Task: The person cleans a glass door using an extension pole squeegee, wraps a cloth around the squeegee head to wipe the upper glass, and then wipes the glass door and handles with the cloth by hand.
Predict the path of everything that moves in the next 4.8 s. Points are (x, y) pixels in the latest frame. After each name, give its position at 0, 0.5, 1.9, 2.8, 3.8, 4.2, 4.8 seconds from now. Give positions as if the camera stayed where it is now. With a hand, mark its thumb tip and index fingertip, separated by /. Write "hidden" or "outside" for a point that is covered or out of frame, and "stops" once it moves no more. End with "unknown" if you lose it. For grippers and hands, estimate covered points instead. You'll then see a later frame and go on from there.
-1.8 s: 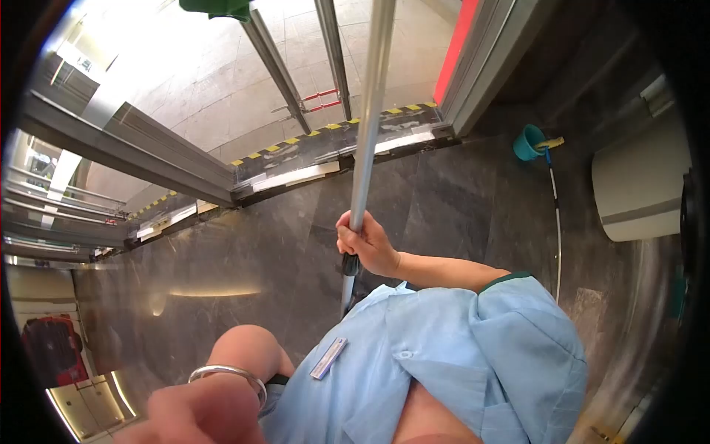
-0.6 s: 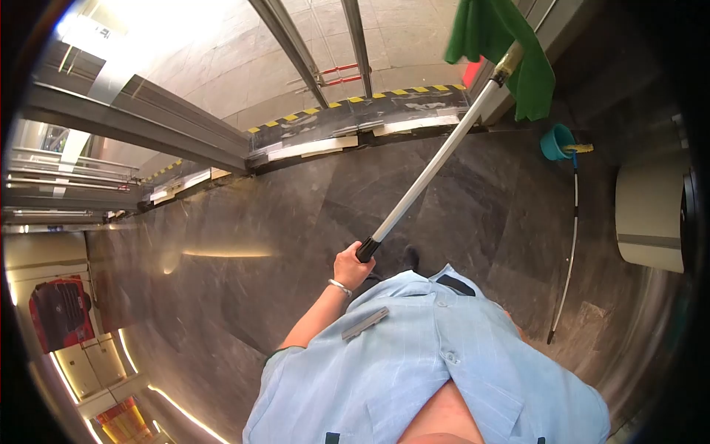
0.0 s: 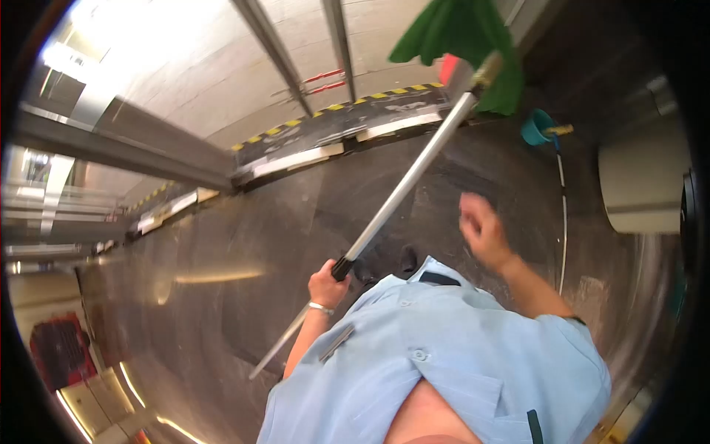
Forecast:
long-handled silver squeegee: (344, 266) (285, 300) (376, 213) (410, 164) (399, 143) (378, 159) (319, 202)
green cloth: (466, 42) (451, 100) (373, 227) (361, 200) (374, 162) (358, 188) (309, 234)
left hand: (348, 275)/(339, 268) (288, 306)/(281, 301) (378, 232)/(374, 199) (371, 215)/(366, 211) (373, 172)/(365, 167) (355, 190)/(349, 188) (307, 239)/(303, 235)
right hand: (465, 224)/(465, 202) (467, 102)/(474, 92) (385, 211)/(378, 207) (449, 124)/(440, 128) (442, 103)/(434, 105) (419, 111)/(413, 117) (350, 140)/(346, 149)

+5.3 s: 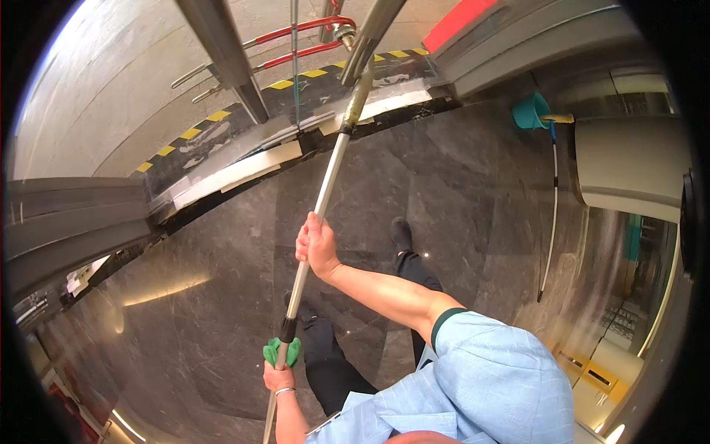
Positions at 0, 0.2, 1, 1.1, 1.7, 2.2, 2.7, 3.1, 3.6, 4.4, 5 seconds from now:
long-handled silver squeegee: (288, 329) (311, 310) (411, 166) (411, 163) (356, 207) (286, 291) (271, 329) (313, 290) (393, 178) (303, 271) (263, 365)
green cloth: (282, 352) (284, 335) (390, 172) (381, 170) (347, 216) (280, 298) (279, 335) (285, 308) (367, 188) (293, 286) (272, 372)
left hand: (283, 365)/(273, 359) (293, 348)/(282, 340) (392, 190)/(385, 181) (392, 187)/(386, 177) (342, 230)/(332, 227) (286, 309)/(279, 306) (275, 344)/(270, 342) (297, 323)/(288, 321) (371, 210)/(361, 207) (293, 303)/(286, 302) (270, 388)/(264, 387)
right hand: (314, 213)/(309, 230) (363, 194)/(353, 208) (461, 101)/(450, 108) (461, 101)/(450, 108) (407, 127)/(399, 138) (314, 196)/(310, 211) (271, 240)/(272, 253) (358, 198)/(351, 212) (425, 126)/(419, 132) (320, 203)/(321, 213) (267, 256)/(265, 263)

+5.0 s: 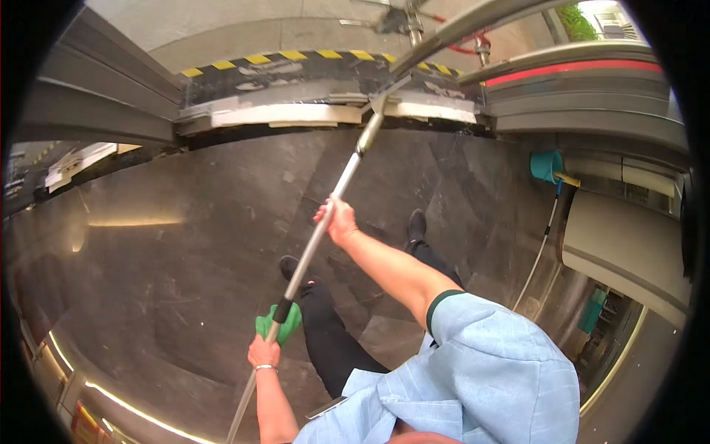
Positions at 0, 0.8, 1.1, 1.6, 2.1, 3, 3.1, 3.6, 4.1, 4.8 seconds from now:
long-handled silver squeegee: (283, 310) (185, 282) (177, 260) (133, 277) (105, 310) (138, 307) (149, 287) (202, 199) (179, 215) (136, 291)
green cloth: (278, 323) (190, 268) (184, 249) (150, 271) (122, 306) (142, 311) (147, 284) (206, 181) (184, 213) (151, 291)
left hand: (272, 340)/(264, 339) (185, 297)/(178, 288) (177, 273)/(172, 264) (144, 290)/(141, 281) (122, 318)/(120, 314) (145, 323)/(141, 315) (152, 301)/(148, 293) (192, 214)/(190, 206) (178, 233)/(176, 224) (149, 304)/(147, 301)
right hand: (332, 194)/(327, 200) (279, 148)/(275, 162) (267, 135)/(264, 146) (180, 158)/(179, 170) (107, 206)/(112, 212) (182, 215)/(183, 223) (215, 201)/(212, 210) (296, 128)/(289, 136) (247, 139)/(245, 147) (139, 213)/(144, 215)

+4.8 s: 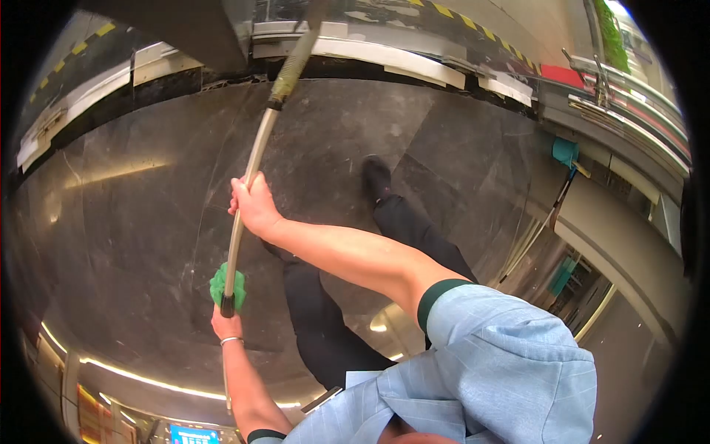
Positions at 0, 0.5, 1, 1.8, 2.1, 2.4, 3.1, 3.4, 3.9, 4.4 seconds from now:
long-handled silver squeegee: (229, 304) (240, 320) (311, 222) (305, 181) (259, 213) (218, 260) (205, 318) (269, 392) outside (505, 408)
green cloth: (226, 286) (250, 296) (273, 213) (273, 175) (243, 201) (213, 240) (214, 295) (247, 366) outside (544, 403)
left hand: (230, 306)/(224, 302) (244, 319)/(236, 314) (284, 241)/(278, 228) (277, 205)/(270, 191) (240, 236)/(231, 225) (212, 277)/(201, 269) (218, 327)/(209, 323) (272, 387)/(255, 379) outside (498, 412)/(493, 413)
right hand: (233, 180)/(240, 183) (229, 204)/(236, 206) (420, 128)/(414, 138) (408, 92)/(405, 102) (354, 100)/(353, 109) (281, 128)/(283, 136) (209, 195)/(218, 199) (339, 272)/(338, 279) outside (547, 403)/(551, 396)

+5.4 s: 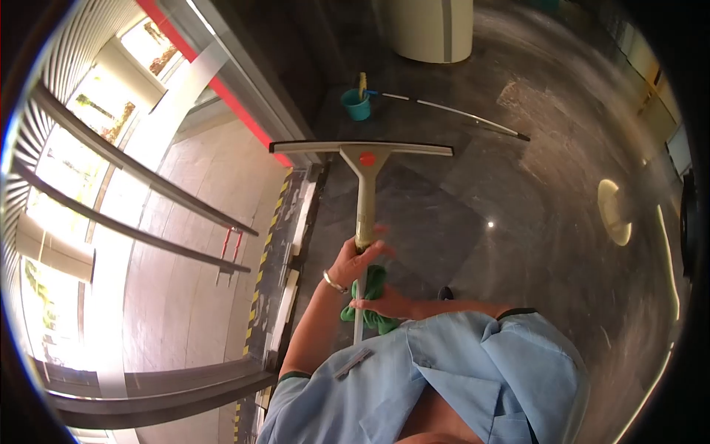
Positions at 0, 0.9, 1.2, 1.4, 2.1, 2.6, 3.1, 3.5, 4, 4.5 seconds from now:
long-handled silver squeegee: (359, 316) (397, 206) (384, 183) (383, 173) (354, 157) (371, 152) (350, 148) (378, 127) (443, 130) (518, 94)
green cloth: (372, 302) (362, 122) (353, 97) (351, 92) (432, 148) (375, 134) (362, 150) (389, 112) (410, 95) (500, 136)
left hand: (382, 248)/(384, 232) (405, 198)/(403, 205) (392, 175)/(391, 181) (393, 164)/(391, 171) (366, 151)/(365, 161) (384, 145)/(373, 139) (363, 140)/(359, 142) (381, 104)/(375, 107) (425, 113)/(401, 103) (500, 129)/(494, 134)
right hand: (359, 303)/(359, 295) (362, 124)/(357, 118) (347, 91)/(349, 101) (348, 82)/(348, 90) (422, 142)/(429, 141) (375, 128)/(370, 130) (377, 143)/(363, 135) (409, 167)/(399, 169) (432, 90)/(431, 100) (551, 50)/(543, 51)

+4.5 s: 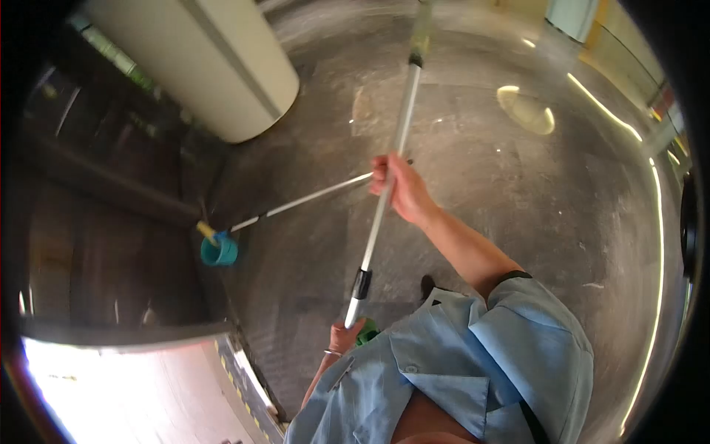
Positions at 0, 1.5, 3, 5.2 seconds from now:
long-handled silver squeegee: (362, 284) (425, 93) (416, 81) hidden
green cloth: (367, 332) (437, 102) (427, 105) outside
left hand: (362, 322)/(359, 329) (441, 103)/(435, 104) (450, 103)/(435, 101) outside
right hand: (394, 152)/(376, 164) (456, 112)/(457, 111) (427, 101)/(426, 107) unknown

